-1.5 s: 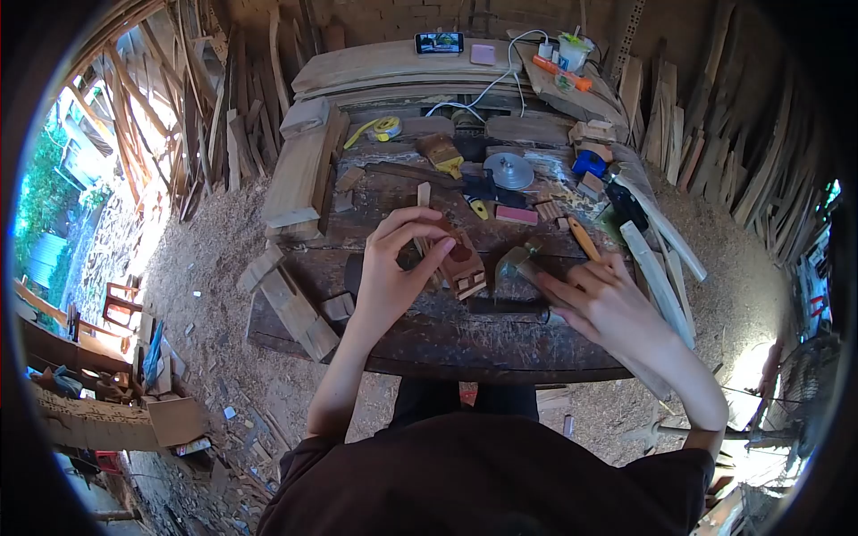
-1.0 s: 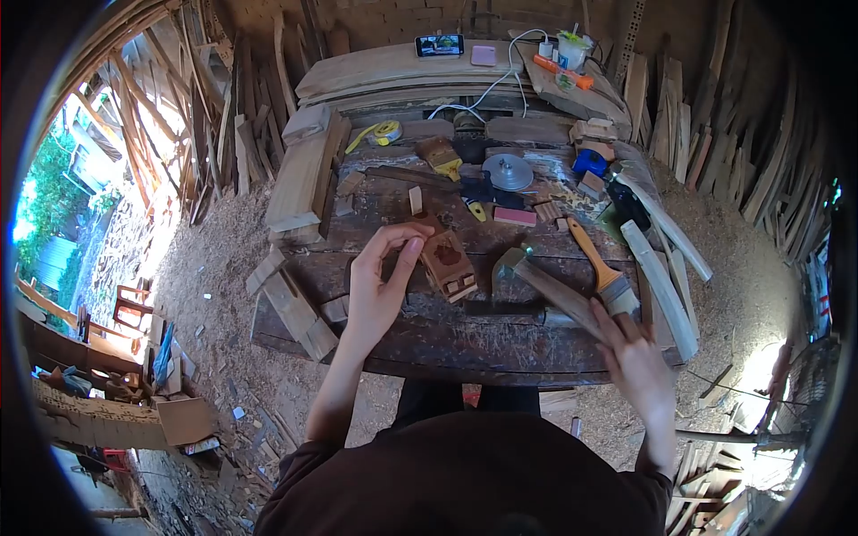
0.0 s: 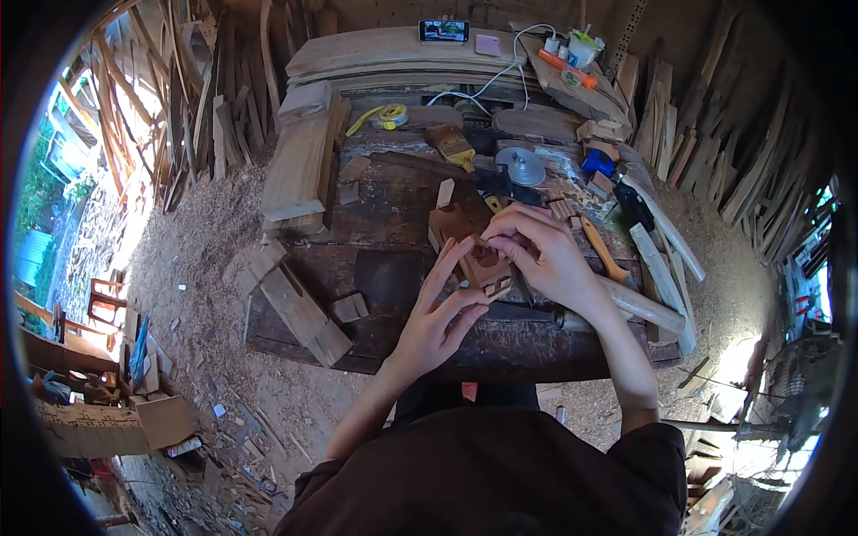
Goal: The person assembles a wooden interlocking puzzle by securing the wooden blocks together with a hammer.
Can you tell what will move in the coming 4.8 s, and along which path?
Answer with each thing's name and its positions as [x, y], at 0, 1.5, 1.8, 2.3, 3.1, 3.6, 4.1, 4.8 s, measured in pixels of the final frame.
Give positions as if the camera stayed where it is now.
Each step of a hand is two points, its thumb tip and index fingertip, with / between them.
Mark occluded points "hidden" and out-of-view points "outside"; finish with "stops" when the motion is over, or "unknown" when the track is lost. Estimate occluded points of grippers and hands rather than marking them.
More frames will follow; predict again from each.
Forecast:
interlocking wooden puzzle figure: [466, 249] [470, 248] [469, 251] [468, 250] [472, 251] [478, 254] stops
left hand: [485, 311]/[482, 299] [480, 308]/[479, 299] [480, 306]/[479, 295] [473, 295]/[470, 286] [472, 295]/[468, 286] [472, 284]/[474, 277] [520, 364]/[508, 348] [504, 296]/[494, 233]
right hand: [496, 247]/[492, 237] [505, 233]/[502, 224] [504, 250]/[496, 231] [489, 248]/[485, 239] [503, 236]/[492, 219] [545, 259]/[542, 239] [537, 373]/[532, 361] [615, 214]/[612, 207]

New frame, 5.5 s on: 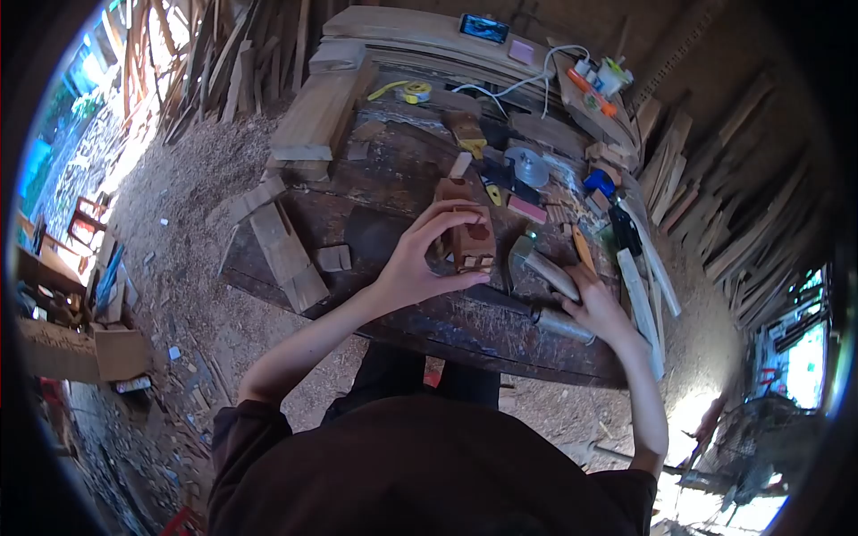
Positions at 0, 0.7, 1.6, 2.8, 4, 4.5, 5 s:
claw hammer with wooden handle: [558, 276] [564, 214] [554, 232] [584, 210] [595, 245] [569, 279] [565, 288]
left hand: [482, 278]/[481, 223] [475, 276]/[474, 221] [475, 275]/[471, 220] [475, 272]/[472, 217] [475, 269]/[471, 206] [477, 266]/[485, 207] [475, 272]/[469, 198]
right hand: [558, 299]/[566, 269] [584, 251]/[573, 246] [569, 258]/[562, 252] [584, 242]/[576, 229] [591, 273]/[589, 254] [577, 300]/[587, 269] [569, 306]/[577, 276]

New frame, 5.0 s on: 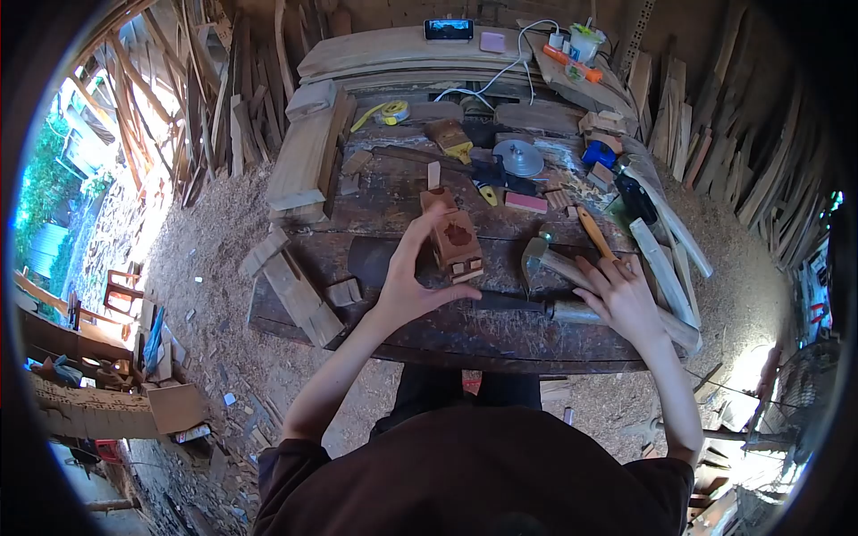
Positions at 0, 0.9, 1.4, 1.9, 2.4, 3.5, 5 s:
interlocking wooden puzzle figure: [453, 236] [439, 179] [410, 208] [367, 248] [389, 263] [446, 272] [474, 341]
small grey wooden block: hidden hidden [455, 241] [421, 274] [440, 304] [497, 323] [566, 353]
left hand: [470, 282]/[444, 211] [449, 199]/[447, 163] [389, 218]/[402, 202] [331, 253]/[358, 233] [364, 263]/[397, 246] [455, 301]/[444, 258] [457, 315]/[490, 327]
right hand: [582, 295]/[585, 261] [608, 348]/[603, 336] [542, 340]/[539, 327] [455, 269]/[448, 241] [467, 323]/[450, 286] [486, 336]/[502, 307] [539, 352]/[556, 329]

